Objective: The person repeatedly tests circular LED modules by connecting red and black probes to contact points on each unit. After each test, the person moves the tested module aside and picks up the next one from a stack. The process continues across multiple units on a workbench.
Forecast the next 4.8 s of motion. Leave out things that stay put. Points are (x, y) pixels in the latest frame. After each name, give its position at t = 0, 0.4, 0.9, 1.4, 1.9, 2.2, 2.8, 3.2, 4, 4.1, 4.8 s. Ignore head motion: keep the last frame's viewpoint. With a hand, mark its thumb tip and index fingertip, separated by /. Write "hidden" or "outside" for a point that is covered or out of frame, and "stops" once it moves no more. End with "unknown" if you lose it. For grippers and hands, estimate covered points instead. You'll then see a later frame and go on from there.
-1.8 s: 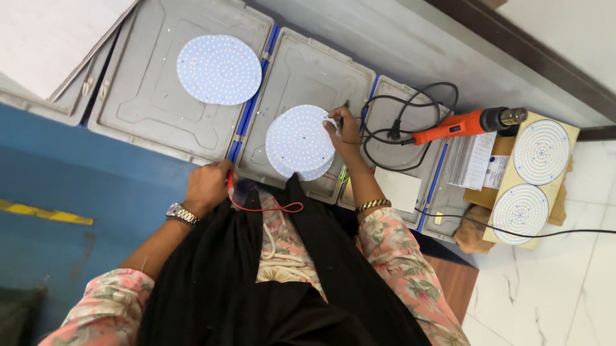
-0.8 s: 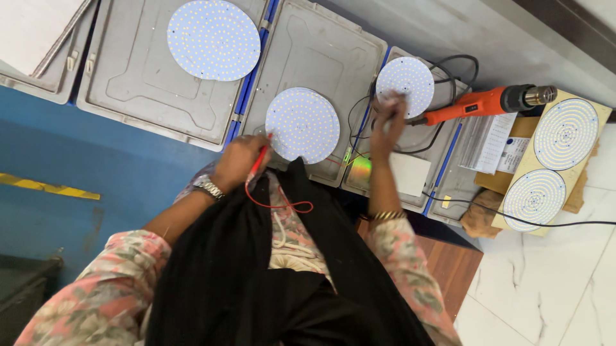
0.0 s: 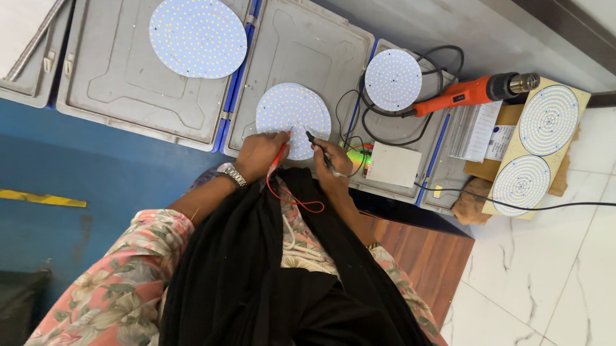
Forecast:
red test probe: (279, 157) (276, 146) (283, 151) (283, 149) (283, 147) (282, 148) (280, 151) (280, 150) (296, 148) (296, 148) (289, 178)
black test probe: (320, 150) (324, 172) (333, 158) (327, 140) (323, 138) (314, 139) (308, 139) (308, 137) (323, 125) (319, 127) (310, 161)
left hand: (288, 146)/(282, 140) (287, 138)/(282, 133) (292, 146)/(287, 138) (290, 143)/(284, 137) (290, 141)/(283, 137) (287, 142)/(282, 136) (286, 144)/(281, 138) (283, 144)/(278, 139) (296, 149)/(293, 145) (297, 150)/(293, 145) (290, 170)/(290, 167)
right hand: (317, 148)/(317, 139) (321, 171)/(319, 162) (331, 159)/(334, 149) (323, 138)/(325, 130) (319, 138)/(321, 130) (310, 138)/(312, 130) (301, 141)/(303, 129) (299, 137)/(301, 128) (309, 131)/(307, 135) (307, 131)/(307, 138) (300, 156)/(301, 156)

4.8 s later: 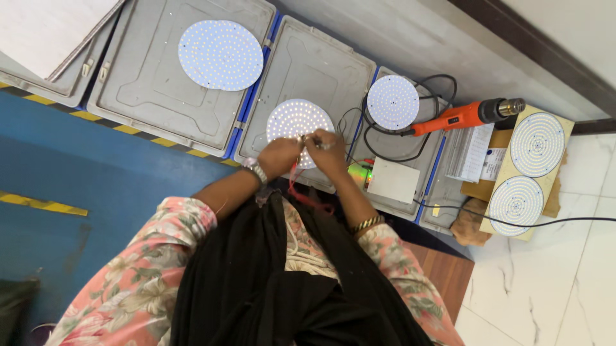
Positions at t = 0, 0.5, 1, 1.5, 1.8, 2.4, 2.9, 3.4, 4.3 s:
red test probe: (295, 161) (277, 172) (224, 153) (200, 145) (205, 139) (273, 131) (300, 141) (301, 142) (300, 146)
black test probe: (316, 143) (301, 103) (275, 62) (251, 17) (234, 11) (347, 113) (336, 147) (338, 155) (337, 160)
round white LED module: (300, 134) (302, 133) (308, 127) (271, 89) (227, 39) (220, 57) stops
left hand: (296, 154)/(297, 152) (281, 161)/(283, 152) (228, 147)/(226, 138) (204, 136)/(200, 124) (209, 131)/(205, 123) (281, 126)/(277, 121) (307, 137)/(302, 132) stops
right hand: (307, 138)/(308, 139) (290, 111)/(289, 99) (273, 81)/(268, 67) (241, 30)/(242, 15) (212, 19)/outside (350, 102)/(340, 107) (333, 145)/(332, 141) (333, 152)/(332, 148) (332, 157)/(331, 152)

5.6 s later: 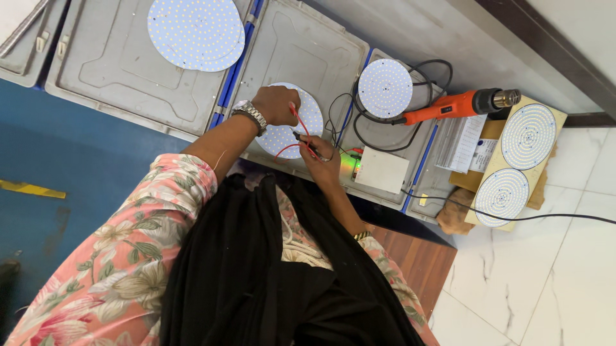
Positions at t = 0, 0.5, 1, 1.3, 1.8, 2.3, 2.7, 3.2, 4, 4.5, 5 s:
red test probe: (294, 111) (294, 109) (297, 110) (299, 108) (298, 109) (298, 108) (299, 103) (291, 98) (328, 107) (324, 109) (273, 187)
black test probe: (308, 145) (308, 142) (318, 140) (321, 131) (322, 129) (323, 129) (320, 126) (314, 118) (346, 140) (344, 134) (352, 97)
round white LED module: (288, 122) (288, 122) (288, 122) (288, 122) (288, 122) (288, 122) (288, 122) (288, 122) (288, 122) (288, 122) (308, 113)
left hand: (291, 119)/(291, 116) (292, 118)/(291, 114) (295, 122)/(295, 114) (297, 123)/(298, 109) (298, 123)/(297, 108) (299, 124)/(298, 106) (296, 121)/(298, 102) (289, 115)/(287, 98) (323, 124)/(323, 110) (321, 112)/(319, 105) (275, 177)/(269, 172)
right hand: (300, 147)/(304, 137) (300, 144)/(302, 136) (305, 134)/(308, 135) (308, 130)/(309, 133) (306, 131)/(309, 132) (307, 131)/(309, 134) (306, 124)/(307, 127) (296, 116)/(298, 120) (331, 137)/(335, 139) (335, 129)/(339, 132) (332, 110)/(346, 95)

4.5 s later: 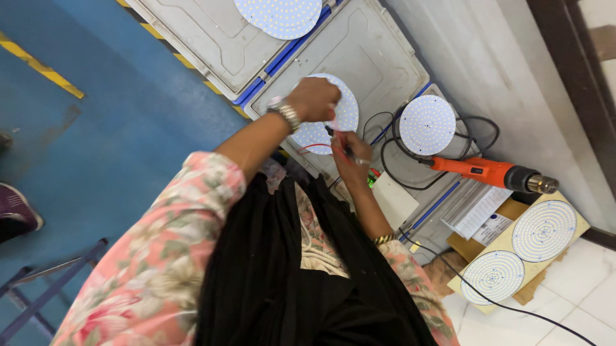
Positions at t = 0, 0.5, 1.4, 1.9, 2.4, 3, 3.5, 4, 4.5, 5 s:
red test probe: (333, 111) (244, 164) (214, 188) (225, 187) (224, 204) (202, 188) (173, 230) (135, 241) (187, 185) (188, 163)
black test probe: (342, 143) (367, 112) (405, 157) outside outside outside (483, 199) (481, 207) (387, 249) (249, 227)
round white LED module: (323, 117) (320, 118) (335, 133) (426, 252) outside (459, 230) (451, 167) (449, 171) (436, 163) (436, 163)
left hand: (329, 112)/(330, 104) (252, 154)/(248, 147) (223, 182)/(214, 174) (230, 187)/(226, 178) (232, 202)/(228, 192) (205, 186)/(202, 177) (191, 226)/(183, 213) (153, 229)/(140, 218) (209, 179)/(209, 165) (215, 161)/(213, 148)
right hand: (335, 134)/(338, 140) (341, 116)/(361, 107) (372, 154)/(394, 146) outside outside outside (482, 190)/(516, 191) (469, 199)/(506, 203) (388, 226)/(387, 205) (235, 233)/(238, 215)

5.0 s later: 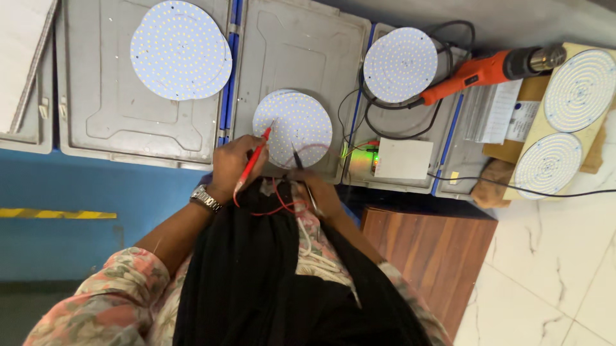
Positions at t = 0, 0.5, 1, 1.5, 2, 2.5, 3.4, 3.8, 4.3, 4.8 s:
red test probe: (253, 159) (279, 165) (254, 200) (234, 232) (269, 242) (283, 230) (268, 213) (297, 194) (268, 195) (281, 186)
black test probe: (304, 178) (337, 159) (365, 154) (322, 125) (344, 144) (338, 174) (296, 177) (356, 190) (359, 181) (353, 184)
left hand: (265, 149)/(260, 143) (291, 158)/(287, 152) (264, 186)/(258, 184) (232, 218)/(225, 222) (271, 229)/(264, 231) (288, 219)/(281, 218) (268, 207)/(265, 200) (306, 186)/(302, 179) (275, 184)/(272, 179) (288, 180)/(284, 176)
right hand: (298, 186)/(293, 175) (331, 157)/(331, 145) (357, 147)/(356, 134) (323, 163)/(313, 131) (326, 162)/(333, 137) (329, 185)/(330, 174) (297, 189)/(291, 183) (345, 195)/(348, 185) (348, 186)/(351, 176) (344, 180)/(343, 169)

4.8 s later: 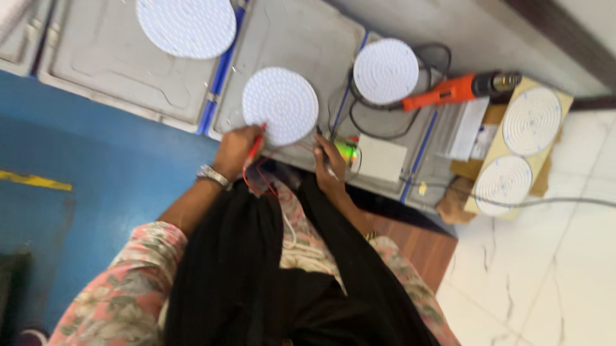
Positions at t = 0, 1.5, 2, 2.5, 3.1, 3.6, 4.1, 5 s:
red test probe: (255, 146) (267, 133) stops
black test probe: (324, 154) (305, 123) (305, 122) (304, 123) (300, 122) stops
left hand: (263, 140)/(260, 136) (273, 126)/(268, 122) stops
right hand: (317, 148)/(318, 138) (300, 123)/(299, 112) (301, 121)/(299, 110) (300, 124)/(300, 112) (296, 124)/(296, 111) stops

